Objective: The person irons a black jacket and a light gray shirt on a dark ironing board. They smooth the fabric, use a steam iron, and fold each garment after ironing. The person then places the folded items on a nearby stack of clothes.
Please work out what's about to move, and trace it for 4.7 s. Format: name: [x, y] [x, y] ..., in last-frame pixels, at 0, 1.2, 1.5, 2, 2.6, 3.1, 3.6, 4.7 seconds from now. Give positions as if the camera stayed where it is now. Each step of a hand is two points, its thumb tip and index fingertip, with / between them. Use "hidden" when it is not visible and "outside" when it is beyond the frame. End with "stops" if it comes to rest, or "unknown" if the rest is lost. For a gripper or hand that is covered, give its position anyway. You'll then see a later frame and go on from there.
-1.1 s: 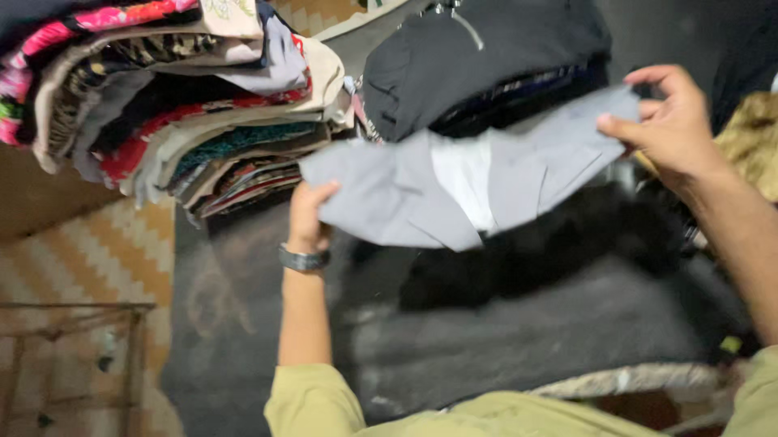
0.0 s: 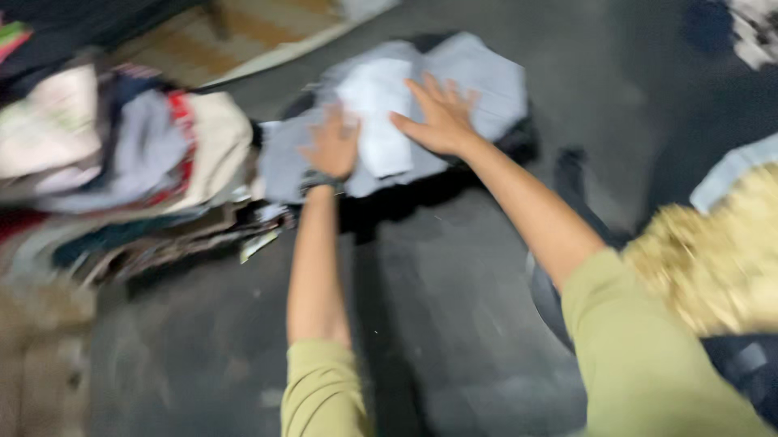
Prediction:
light gray shirt with white panel: [389, 115] [344, 171] stops
gold patterned blouse: [715, 257] outside outside [329, 391] [341, 384] [317, 427] [307, 389] [350, 306]
left hand: [364, 123]/[339, 99] [178, 415]/[156, 397] outside [224, 419]/[203, 401] [292, 364]/[273, 331] outside [67, 415]/[58, 416] [262, 400]/[261, 384]

